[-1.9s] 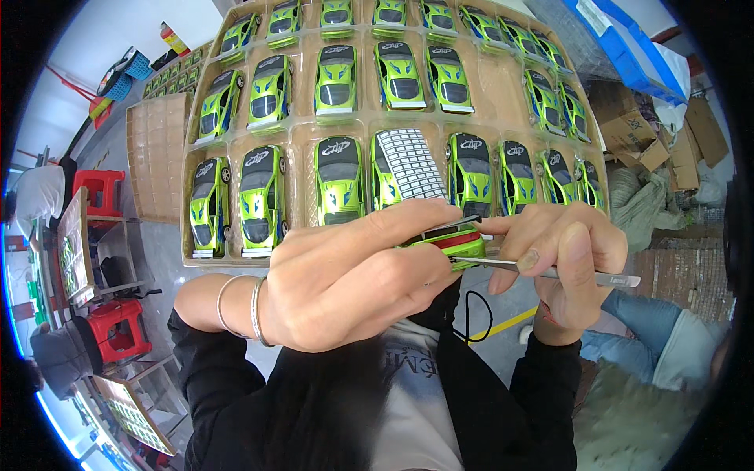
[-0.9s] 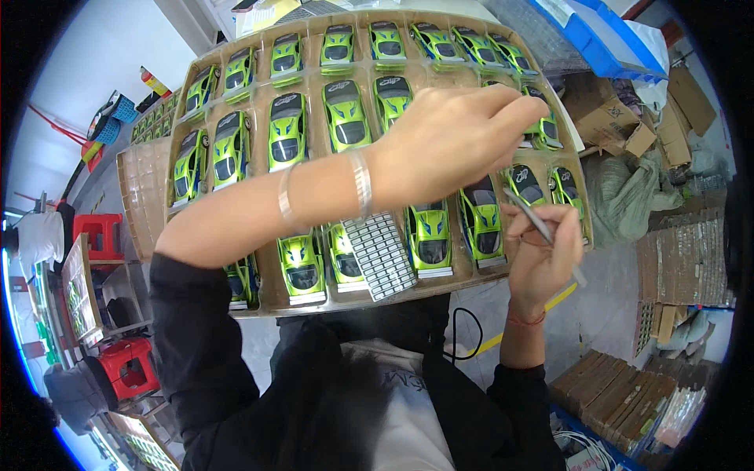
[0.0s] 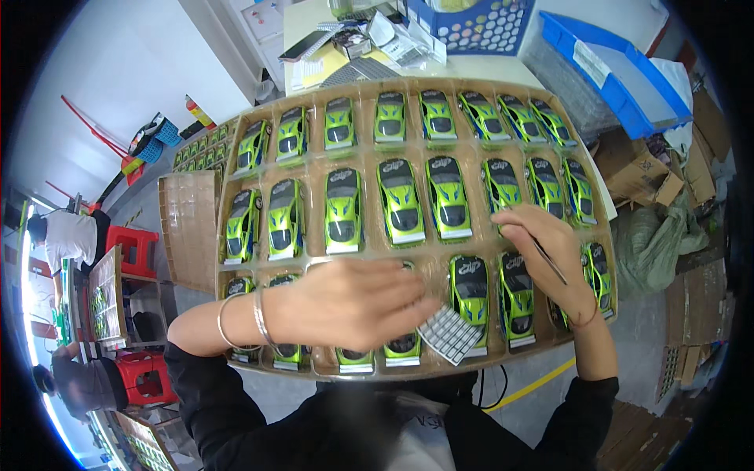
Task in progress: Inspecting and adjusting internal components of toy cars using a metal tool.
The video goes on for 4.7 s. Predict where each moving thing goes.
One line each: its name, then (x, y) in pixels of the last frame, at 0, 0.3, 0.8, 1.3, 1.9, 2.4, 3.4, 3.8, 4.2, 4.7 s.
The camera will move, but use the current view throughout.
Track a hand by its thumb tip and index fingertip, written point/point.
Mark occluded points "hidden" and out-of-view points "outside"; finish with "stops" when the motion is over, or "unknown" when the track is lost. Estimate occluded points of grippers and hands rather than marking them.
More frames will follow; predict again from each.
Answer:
metal tweezers: (545, 257) (526, 243) (519, 235) (519, 227) (539, 243) (560, 260) (575, 267) (583, 271) (581, 271) (575, 275)
pale gridded sticker sheet: (445, 331) (303, 42) (339, 23) (337, 28) (337, 28) hidden hidden hidden hidden hidden
black sticker sheet: (371, 71) (371, 71) (371, 71) (381, 73) (396, 54) (399, 318) (401, 344) stops
left hand: (391, 305)/(423, 294) (287, 50)/(302, 34) (333, 38)/(329, 34) (387, 79)/(356, 70) (378, 51)/(381, 60) (387, 317)/(390, 313) (480, 224)/(493, 211) (507, 227)/(529, 213) (509, 225)/(531, 211) (459, 242)/(470, 228)
right hand: (509, 236)/(506, 225) (490, 224)/(491, 205) (490, 232)/(491, 209) (491, 228)/(494, 208) (493, 224)/(493, 210) (513, 222)/(494, 218) (581, 247)/(543, 240) (606, 254)/(570, 238) (604, 257)/(567, 241) (596, 258)/(558, 244)

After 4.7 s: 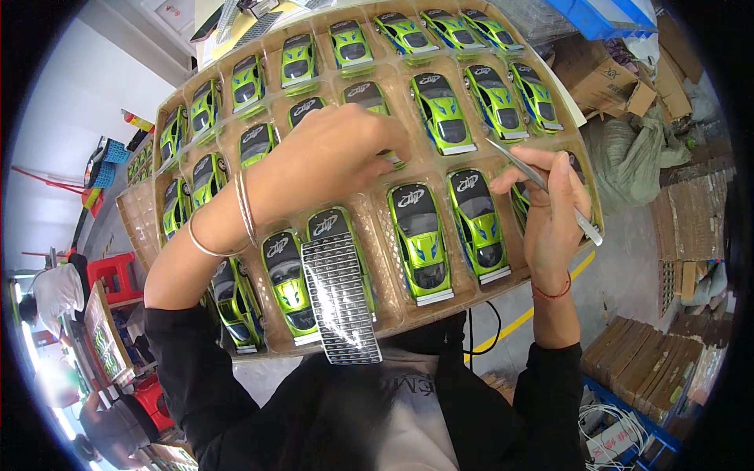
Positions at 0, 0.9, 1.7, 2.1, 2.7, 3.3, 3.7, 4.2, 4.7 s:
metal tweezers: (543, 185) (425, 231) (422, 220) (411, 216) (388, 299) (378, 297) (380, 302) (537, 200) (441, 241)
green toy car: (373, 118) (304, 116) (285, 261) (294, 264) (306, 290) (306, 289) (307, 280) (351, 185) (383, 126)
green toy car: (309, 117) (309, 117) (309, 117) (309, 117) (309, 117) (309, 117) (309, 117) (309, 117) (316, 131)
left hand: (391, 170)/(402, 151) (296, 138)/(280, 74) (282, 279)/(260, 221) (296, 287)/(254, 211) (311, 305)/(281, 254) (310, 307)/(278, 252) (312, 310)/(279, 300) (411, 158)/(419, 129) (331, 174)/(355, 151)
right hand: (565, 161)/(513, 151) (390, 206)/(380, 229) (386, 194)/(377, 223) (401, 183)/(383, 221) (393, 260)/(374, 292) (377, 260)/(365, 288) (366, 262)/(362, 288) (596, 163)/(527, 168) (413, 211)/(398, 238)

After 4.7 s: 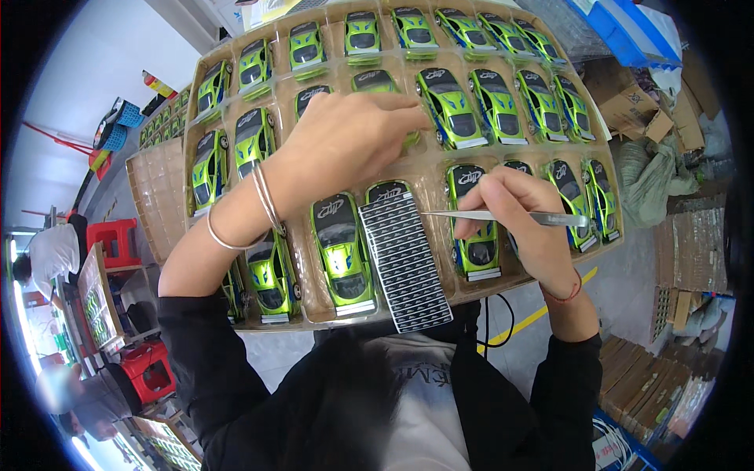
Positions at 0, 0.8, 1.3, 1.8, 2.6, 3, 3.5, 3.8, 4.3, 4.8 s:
metal tweezers: (507, 217) (489, 197) (491, 197) (493, 200) (508, 230) (500, 235) (496, 232) (494, 234) (493, 235) (564, 178)
green toy car: (382, 100) (356, 194) (360, 200) (363, 204) (368, 227) (363, 231) (363, 231) (362, 231) (360, 232) (376, 187)
left hand: (392, 144)/(418, 126) (365, 217)/(370, 135) (364, 222)/(373, 141) (366, 217)/(378, 147) (390, 248)/(385, 180) (385, 248)/(379, 185) unknown
right hand: (486, 184)/(462, 211) (454, 168)/(440, 196) (453, 169)/(443, 197) (454, 172)/(445, 199) (552, 176)/(511, 229) (530, 195)/(481, 232) (531, 191)/(480, 229) (527, 193)/(478, 230) (518, 198)/(476, 230) (603, 150)/(543, 163)

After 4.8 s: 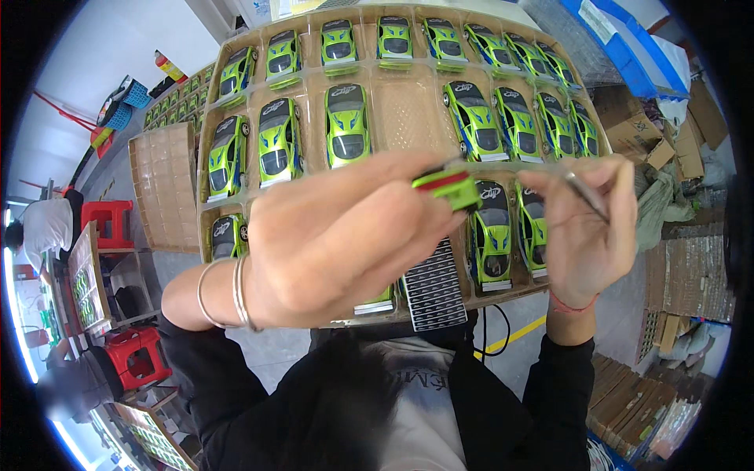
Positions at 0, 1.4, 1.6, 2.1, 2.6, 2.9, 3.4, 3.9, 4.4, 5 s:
metal tweezers: (589, 200) (509, 223) (508, 224) (506, 226) (516, 216) (513, 218) (513, 216) (529, 214) (537, 262) (534, 261)
green toy car: (445, 190) (410, 117) stops
green toy car: (348, 125) (348, 125) (348, 125) (348, 125) (425, 196) (427, 198) (424, 204) (428, 217) (437, 247) (434, 244)
left hand: (426, 230)/(430, 202) (320, 168)/(353, 146) (318, 159)/(352, 134) (335, 141)/(375, 121) (401, 217)/(416, 128) (411, 223)/(423, 140) (408, 227)/(422, 149) (412, 243)/(423, 170) (427, 269)/(444, 204) (425, 266)/(439, 201)
right hand: (623, 180)/(573, 186) (488, 196)/(470, 219) (489, 196)/(471, 219) (485, 200)/(468, 220) (488, 185)/(472, 209) (484, 187)/(470, 211) (483, 186)/(470, 210) (539, 184)/(509, 212) (573, 235)/(527, 256) (569, 233)/(524, 257)

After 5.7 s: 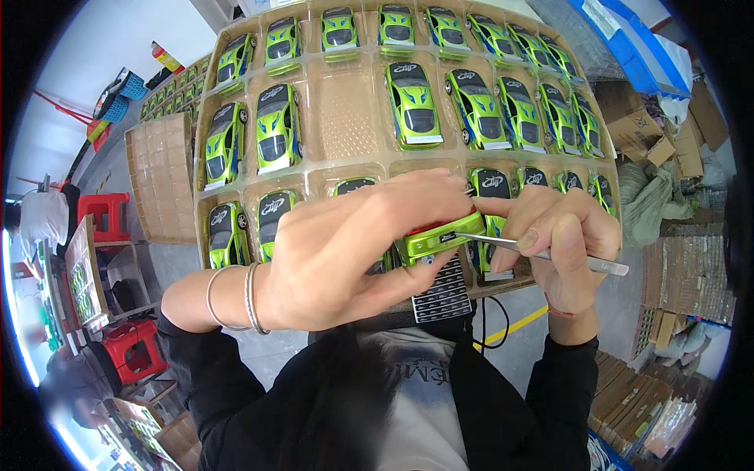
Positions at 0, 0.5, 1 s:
metal tweezers: (542, 252) (564, 200) (505, 275)
green toy car: (441, 235) (409, 183) (339, 113)
left hand: (429, 253)/(440, 202) (401, 206)/(411, 156) (329, 156)/(342, 121)
right hand: (570, 224)/(524, 247) (607, 170)/(553, 195) (476, 283)/(465, 261)

